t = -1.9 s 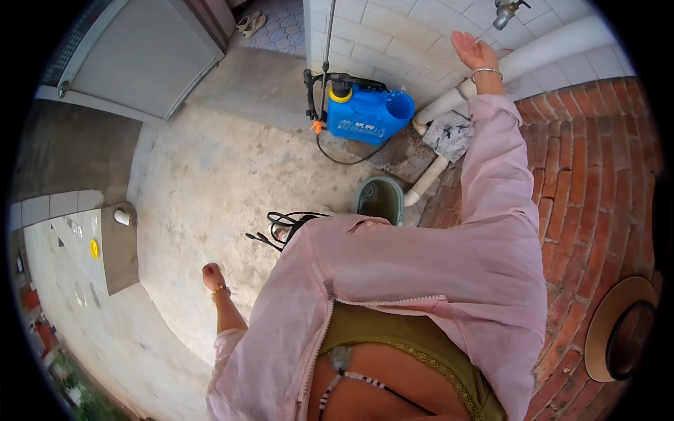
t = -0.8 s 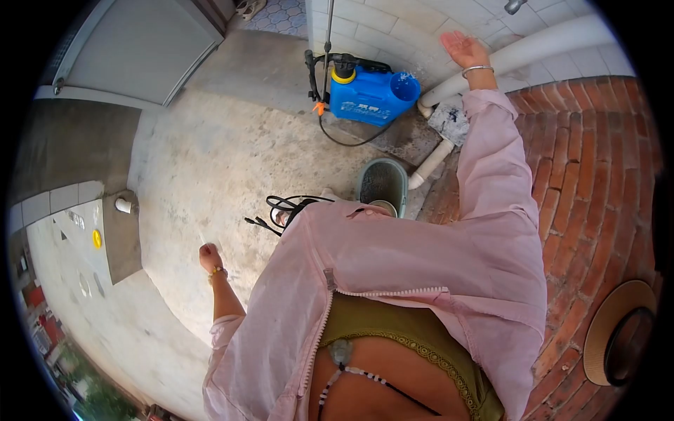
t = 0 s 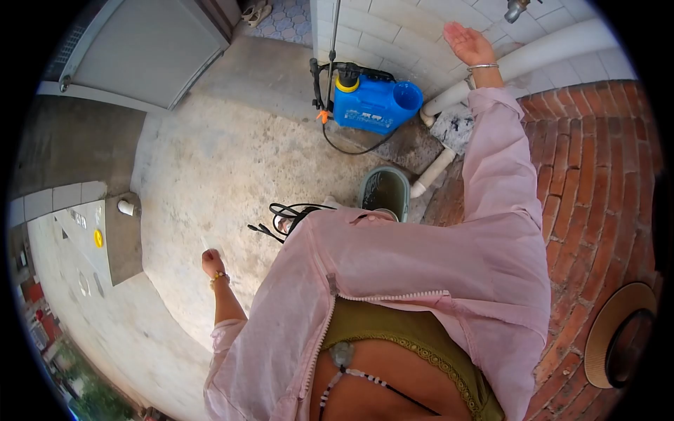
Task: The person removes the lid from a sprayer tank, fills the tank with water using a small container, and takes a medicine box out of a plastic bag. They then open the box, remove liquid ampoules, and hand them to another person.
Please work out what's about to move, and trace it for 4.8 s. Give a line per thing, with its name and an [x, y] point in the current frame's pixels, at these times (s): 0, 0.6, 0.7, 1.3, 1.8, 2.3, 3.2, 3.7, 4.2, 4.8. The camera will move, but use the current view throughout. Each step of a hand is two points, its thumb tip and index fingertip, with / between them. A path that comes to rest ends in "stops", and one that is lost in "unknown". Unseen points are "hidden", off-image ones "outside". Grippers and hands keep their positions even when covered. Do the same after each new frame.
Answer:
round translucent white plastic strainer cup: [207, 243] [209, 239] [208, 240] [212, 241] [210, 238] [199, 202] [251, 147] [290, 122] [371, 113] [385, 90]
left hand: [213, 248]/[213, 251] [214, 245]/[213, 248] [214, 246]/[213, 249] [217, 248]/[217, 251] [215, 245]/[215, 248] [210, 213]/[207, 212] [250, 176]/[248, 174] [217, 207]/[208, 190] [229, 264]/[223, 255] [234, 261]/[230, 252]
right hand: [471, 31]/[458, 25] [472, 35]/[459, 28] [474, 33]/[460, 26] [478, 39]/[466, 32] [458, 74]/[457, 72] [399, 98]/[399, 96] [278, 134]/[275, 139] [310, 123]/[307, 125] [379, 119]/[376, 124] [390, 99]/[386, 103]

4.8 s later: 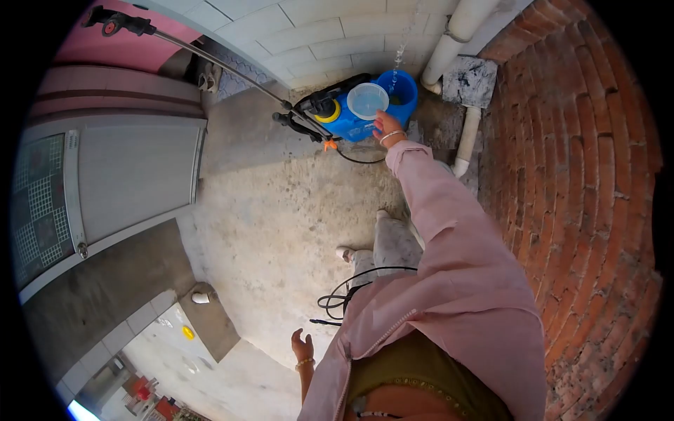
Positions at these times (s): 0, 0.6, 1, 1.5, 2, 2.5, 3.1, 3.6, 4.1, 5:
round translucent white plastic strainer cup: [368, 101] [450, 171] [480, 239] [466, 270] [465, 223] [339, 226] [232, 320] [199, 349] [194, 368] [194, 344]
left hand: [308, 336]/[301, 330] [307, 202]/[306, 195] [398, 59]/[400, 63] [417, 24]/[419, 23] [281, 212]/[278, 206] [322, 392]/[324, 390] outside/[295, 420] [301, 406]/[307, 403] [279, 412]/[280, 411] [247, 420]/[250, 420]
right hand: [378, 110]/[377, 114] [457, 184]/[454, 189] [478, 254]/[474, 254] [465, 284]/[458, 281] [474, 232]/[470, 240] [359, 225]/[362, 226] [237, 319]/[242, 317] [199, 348]/[202, 348] [194, 369]/[196, 368] [195, 345]/[197, 344]

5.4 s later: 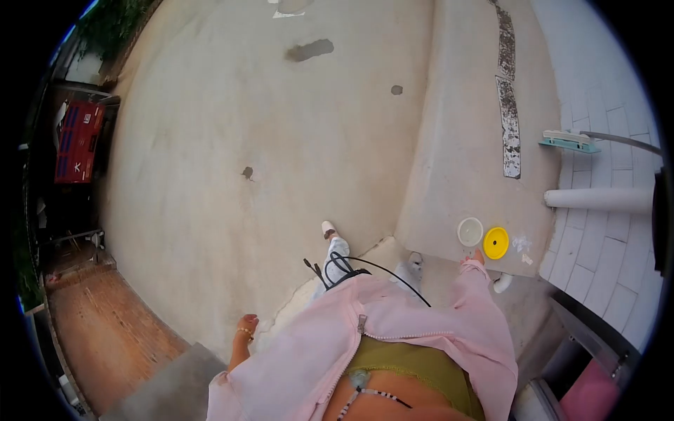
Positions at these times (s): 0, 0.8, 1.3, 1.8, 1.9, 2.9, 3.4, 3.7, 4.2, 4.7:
left hand: [258, 320]/[255, 316] [196, 153]/[195, 158] [215, 39]/[216, 43] outside outside outside outside unknown
right hand: [477, 247]/[474, 251] [404, 81]/[398, 84] outside outside outside outside outside outside outside outside

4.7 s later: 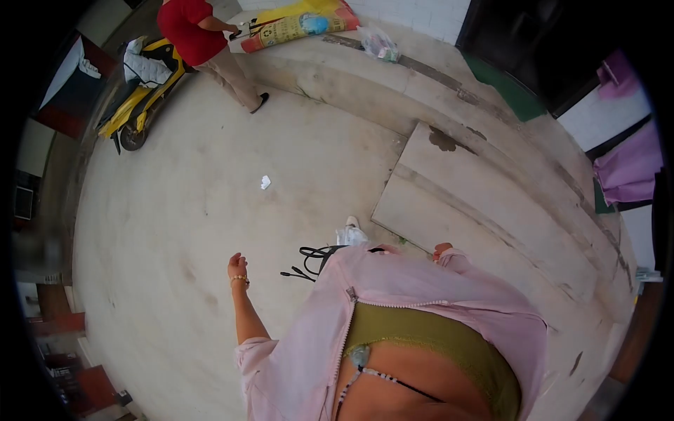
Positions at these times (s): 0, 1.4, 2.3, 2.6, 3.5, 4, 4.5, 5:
green and white medicine box: [385, 51] [392, 22] [382, 54] [383, 55] [386, 58] [377, 32] [394, 16] [404, 8]
left hand: [246, 259]/[242, 255] [371, 22]/[371, 23] [377, 38]/[382, 39] [377, 46]/[380, 47] [382, 46]/[382, 46] [372, 25]/[371, 25] [391, 3]/[395, 7] outside/[410, 3]
right hand: [434, 250]/[433, 250] [403, 58]/[405, 60] [397, 50]/[401, 53] [387, 41]/[391, 39] [397, 46]/[398, 49] [405, 50]/[408, 53] [406, 1]/[415, 4] outside

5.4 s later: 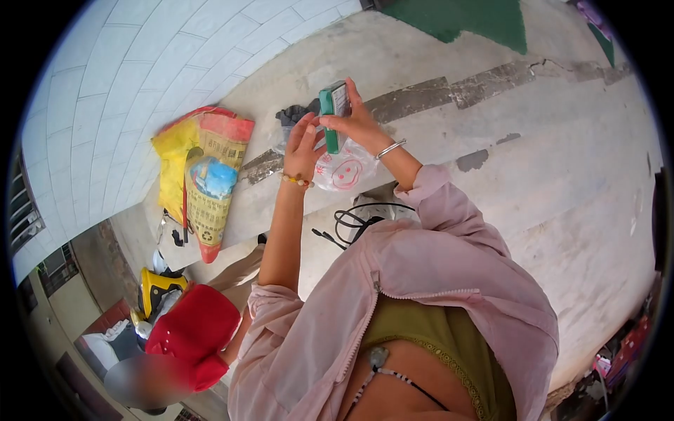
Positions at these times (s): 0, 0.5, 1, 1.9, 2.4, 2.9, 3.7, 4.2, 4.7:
green and white medicine box: [334, 114] [338, 125] [339, 128] [319, 132] [320, 138] [356, 131] [345, 133] [332, 125] [339, 116]
left hand: [314, 126]/[318, 117] [334, 143]/[323, 115] [333, 148]/[329, 131] [295, 152]/[302, 139] [304, 155]/[310, 139] [329, 151]/[321, 128] [312, 159]/[298, 140] [299, 155]/[282, 143] [310, 138]/[302, 131]
right hand: [323, 124]/[347, 86] [328, 129]/[352, 95] [330, 144]/[354, 104] [356, 119]/[345, 111] [345, 138]/[332, 125] [384, 119]/[367, 119] [373, 122]/[360, 115] [363, 124]/[352, 107] [368, 119]/[355, 102]

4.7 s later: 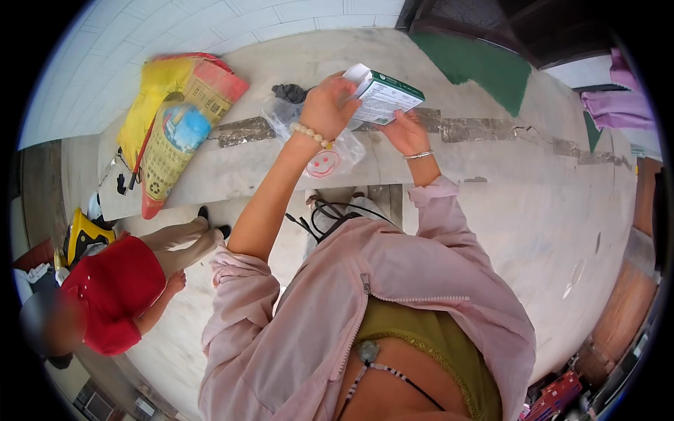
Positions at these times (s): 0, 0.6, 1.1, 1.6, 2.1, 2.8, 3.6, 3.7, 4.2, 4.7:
green and white medicine box: [383, 96] [409, 120] [400, 109] [400, 103] [394, 104] [390, 106] [367, 100] [364, 101] [351, 99] [333, 105]
glass ampoule of yellow liquid: hidden hidden [404, 128] [398, 133] [394, 134] [389, 134] [355, 120] [352, 114] [332, 116] [309, 130]
left hand: [355, 101]/[351, 92] [395, 134]/[400, 129] [391, 140]/[397, 134] [386, 135]/[393, 123] [380, 133]/[385, 123] [377, 140]/[391, 120] [349, 129]/[360, 111] [344, 128]/[351, 112] [327, 127]/[329, 108] [319, 133]/[313, 117]
right hand: [401, 110]/[395, 93] [444, 116]/[413, 104] [449, 104]/[420, 93] [442, 93]/[414, 83] [434, 91]/[401, 83] [425, 90]/[397, 85] [407, 78]/[375, 77] [405, 77]/[371, 77] [385, 74]/[353, 74] [369, 75]/[336, 79]

